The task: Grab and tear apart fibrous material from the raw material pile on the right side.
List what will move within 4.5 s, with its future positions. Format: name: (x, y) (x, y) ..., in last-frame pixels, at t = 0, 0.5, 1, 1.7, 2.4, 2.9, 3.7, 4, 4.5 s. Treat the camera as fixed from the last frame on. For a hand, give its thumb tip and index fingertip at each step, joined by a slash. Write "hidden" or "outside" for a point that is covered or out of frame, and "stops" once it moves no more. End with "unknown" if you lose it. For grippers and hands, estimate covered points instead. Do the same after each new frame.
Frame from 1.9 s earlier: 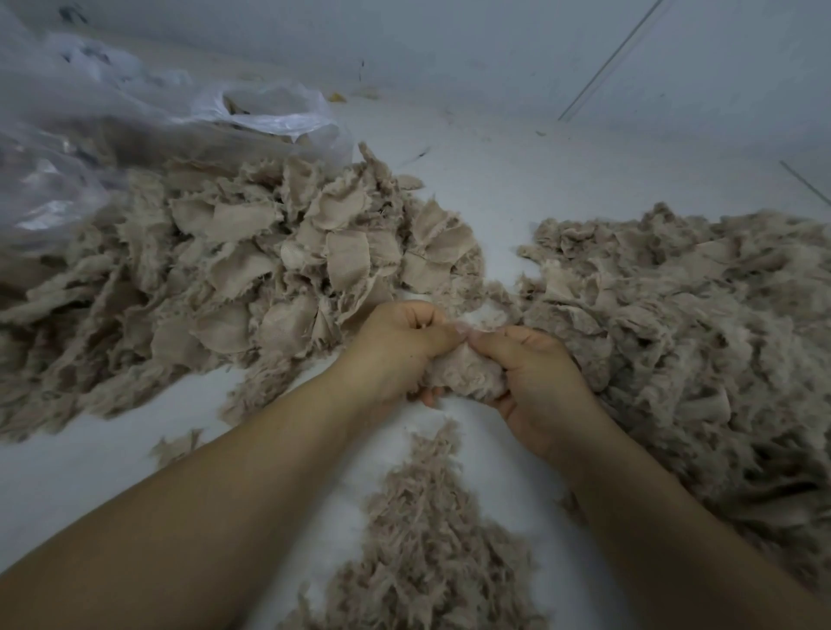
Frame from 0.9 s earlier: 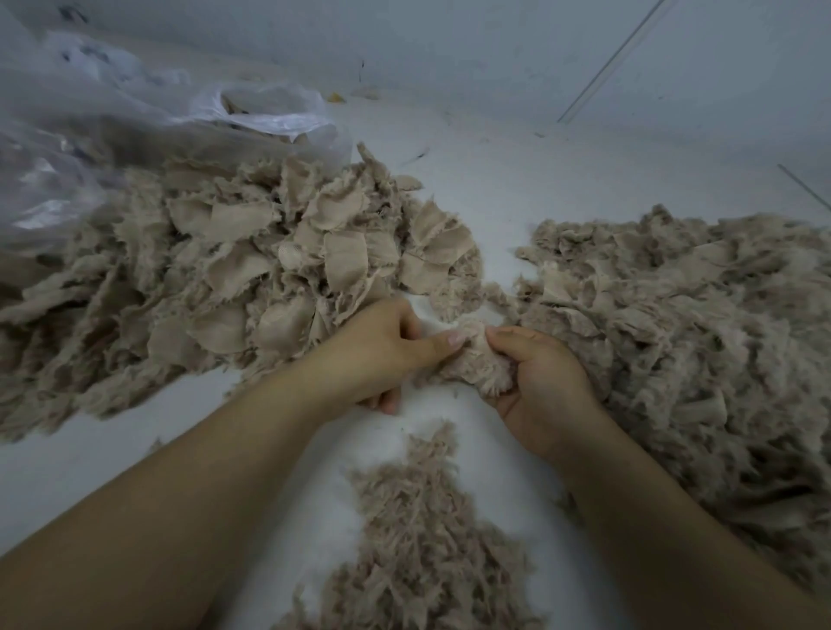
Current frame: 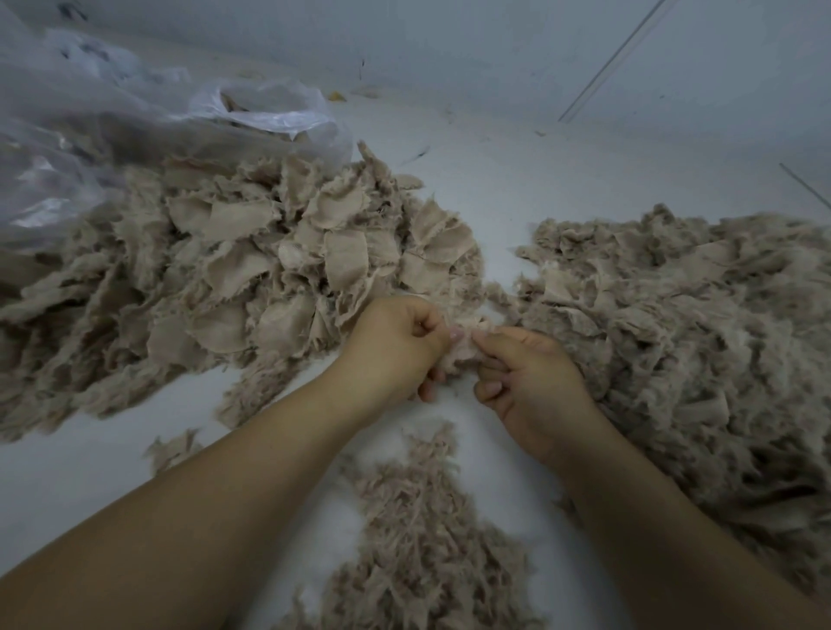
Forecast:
beige furry fabric scrap: (464, 348) (474, 353) (485, 330) (482, 325) (362, 279) stops
beige furry fabric scrap: hidden hidden hidden hidden (459, 388) (475, 328) (473, 323) (479, 342) (468, 338)
left hand: (455, 321)/(437, 346) (422, 397)/(406, 402) (402, 346)/(379, 346) (488, 314)/(477, 344) (466, 356)/(447, 355) (450, 322)/(451, 314) (466, 338)/(449, 311) (455, 336)/(457, 321) (422, 323)/(431, 319)
right hand: (469, 334)/(479, 352) (491, 327)/(503, 337) (507, 329)/(513, 336) (495, 325)/(504, 344) (504, 313)/(489, 341) (491, 313)/(486, 332) (477, 335)/(500, 346) (480, 321)/(463, 324) (491, 325)/(481, 320)

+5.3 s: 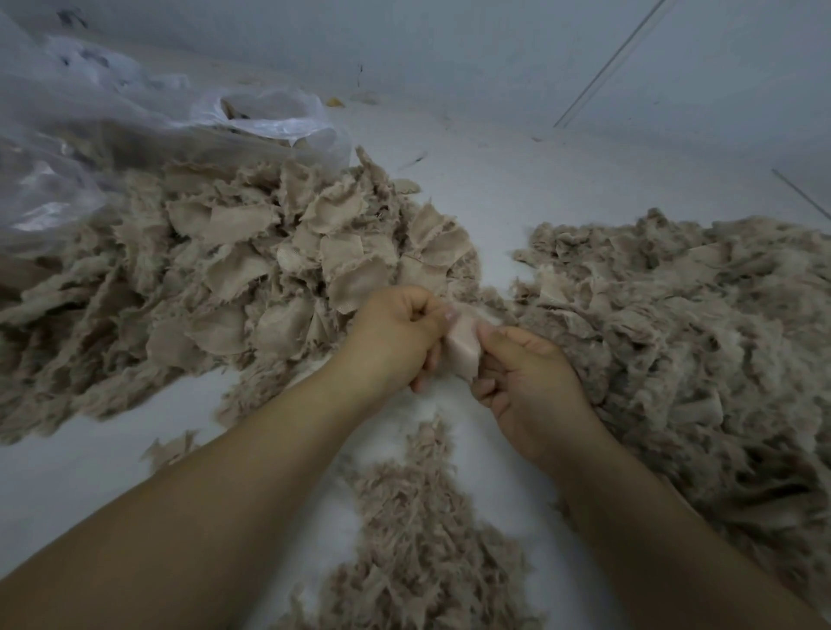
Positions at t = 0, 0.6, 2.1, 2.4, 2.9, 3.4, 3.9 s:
beige furry fabric scrap: hidden hidden (487, 322) (472, 339) (463, 336) (470, 330) (460, 344)
left hand: (444, 305)/(440, 331) (385, 315)/(418, 294) (454, 309)/(459, 321) (435, 319)/(474, 326) (457, 329)/(460, 294) (467, 365)/(456, 341) (471, 337)/(433, 349)
right hand: (477, 325)/(476, 347) (494, 322)/(487, 345) (507, 321)/(501, 306) (500, 317)/(489, 322) (465, 321)/(457, 338) (477, 319)/(454, 347) (460, 330)/(473, 352)

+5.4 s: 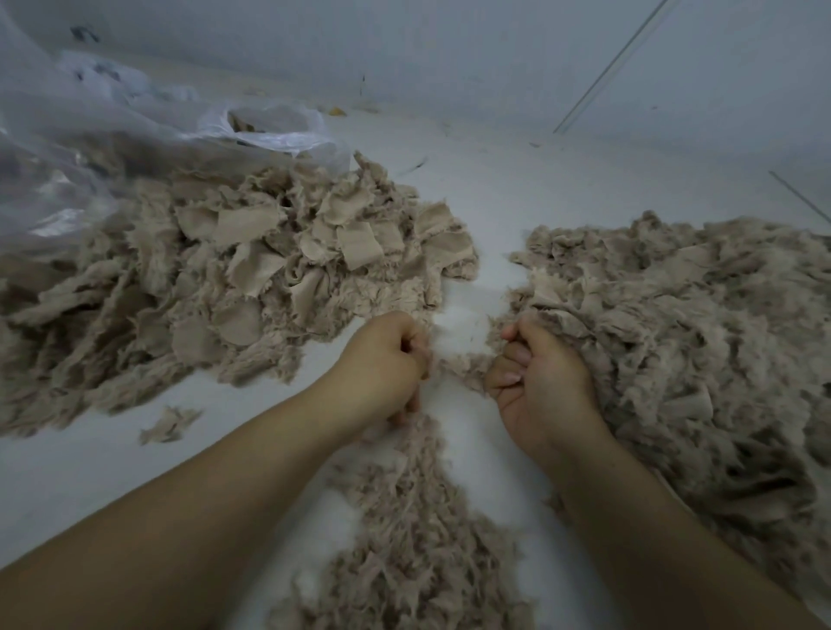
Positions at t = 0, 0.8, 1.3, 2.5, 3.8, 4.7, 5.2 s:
beige furry fabric scrap: (467, 366) (445, 340) (450, 347) (463, 327) (459, 332) (340, 246) hidden
left hand: (419, 349)/(421, 357) (422, 293)/(418, 332) (432, 300)/(428, 338) (474, 353)/(458, 369) (467, 368)/(439, 378) (413, 320)/(389, 275) (487, 406)/(487, 423)
right hand: (515, 318)/(509, 336) (462, 331)/(464, 342) (455, 332)/(458, 358) (472, 317)/(467, 339) (464, 327)/(461, 341) (487, 316)/(470, 335) (508, 317)/(497, 334)

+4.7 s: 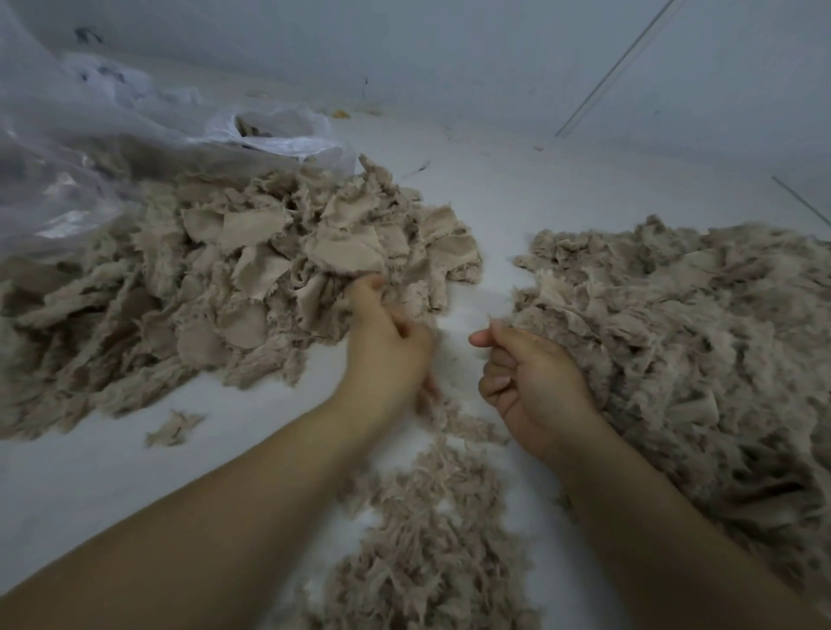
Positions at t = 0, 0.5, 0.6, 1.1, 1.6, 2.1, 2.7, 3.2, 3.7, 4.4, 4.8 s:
beige furry fabric scrap: hidden hidden hidden (551, 296) (508, 334) (473, 350) (472, 337) (462, 366) (462, 349) (453, 337) (462, 349)
left hand: (417, 324)/(394, 279) (492, 411)/(493, 428) (501, 378)/(494, 384) (509, 325)/(533, 273) (490, 343)/(471, 361) (438, 355)/(414, 375) (483, 342)/(474, 346) (452, 361)/(447, 335) (449, 337)/(448, 314) (435, 318)/(456, 315) (445, 320)/(452, 324)
right hand: (492, 320)/(475, 339) (514, 321)/(503, 338) (520, 320)/(510, 337) (525, 318)/(514, 338) (539, 323)/(514, 315) (532, 322)/(520, 314) (492, 322)/(475, 320) (495, 325)/(508, 336) (466, 330)/(457, 341) (478, 319)/(471, 339) (467, 328)/(467, 354)

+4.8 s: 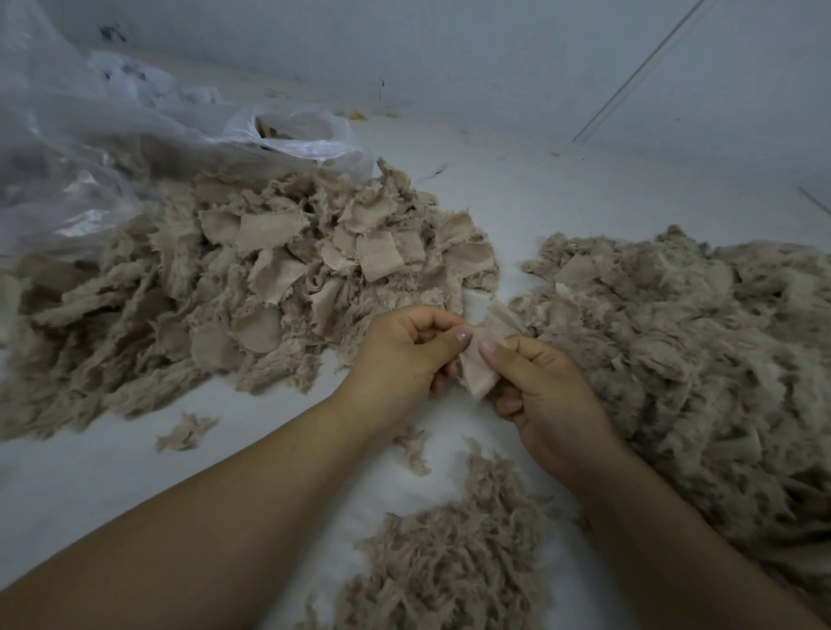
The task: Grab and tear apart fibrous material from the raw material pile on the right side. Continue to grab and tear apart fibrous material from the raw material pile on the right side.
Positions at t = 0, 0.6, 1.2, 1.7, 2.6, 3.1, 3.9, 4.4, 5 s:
beige furry fabric scrap: (480, 362) (474, 369) (395, 278) (370, 312) stops
beige furry fabric scrap: (504, 320) (504, 320) (504, 320) (501, 323) (493, 360) (474, 362) (475, 376) (476, 355) (488, 340)
left hand: (462, 330)/(470, 335) (454, 318)/(459, 339) (398, 287)/(399, 302) (485, 342)/(484, 340) (474, 366)/(463, 380) (437, 337)/(440, 357) (468, 334)/(473, 348) (468, 343)/(465, 369) (482, 384)/(468, 375)
right hand: (486, 341)/(486, 368) (481, 334)/(458, 359) (482, 341)/(483, 363) (507, 333)/(491, 330) (513, 335)/(528, 351) (503, 341)/(512, 347) (477, 341)/(459, 367) (491, 330)/(486, 361) (485, 336)/(490, 369)

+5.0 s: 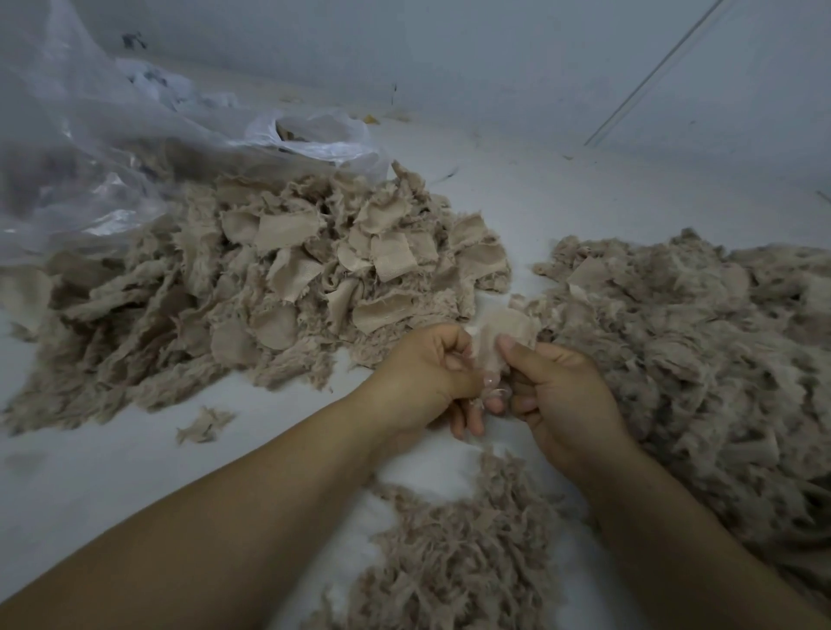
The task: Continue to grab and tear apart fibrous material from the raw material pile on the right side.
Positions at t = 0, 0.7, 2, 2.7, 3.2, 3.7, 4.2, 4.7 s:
beige furry fabric scrap: (500, 340) (493, 348) (459, 331) (388, 266) (400, 306) stops
beige furry fabric scrap: hidden hidden (526, 318) (526, 318) (526, 318) (526, 318) (531, 316) (512, 331)
left hand: (494, 384)/(480, 374) (485, 350)/(477, 376) (441, 322)/(441, 353) (429, 316)/(401, 299) (490, 360)/(490, 356) (502, 351)/(494, 364) (532, 323)/(515, 340) (522, 347)/(502, 363)
right hand: (498, 336)/(503, 368) (493, 336)/(491, 372) (500, 334)/(495, 366) (500, 335)/(473, 369) (543, 325)/(525, 352) (537, 332)/(525, 335) (540, 329)/(525, 339) (540, 329)/(525, 331)

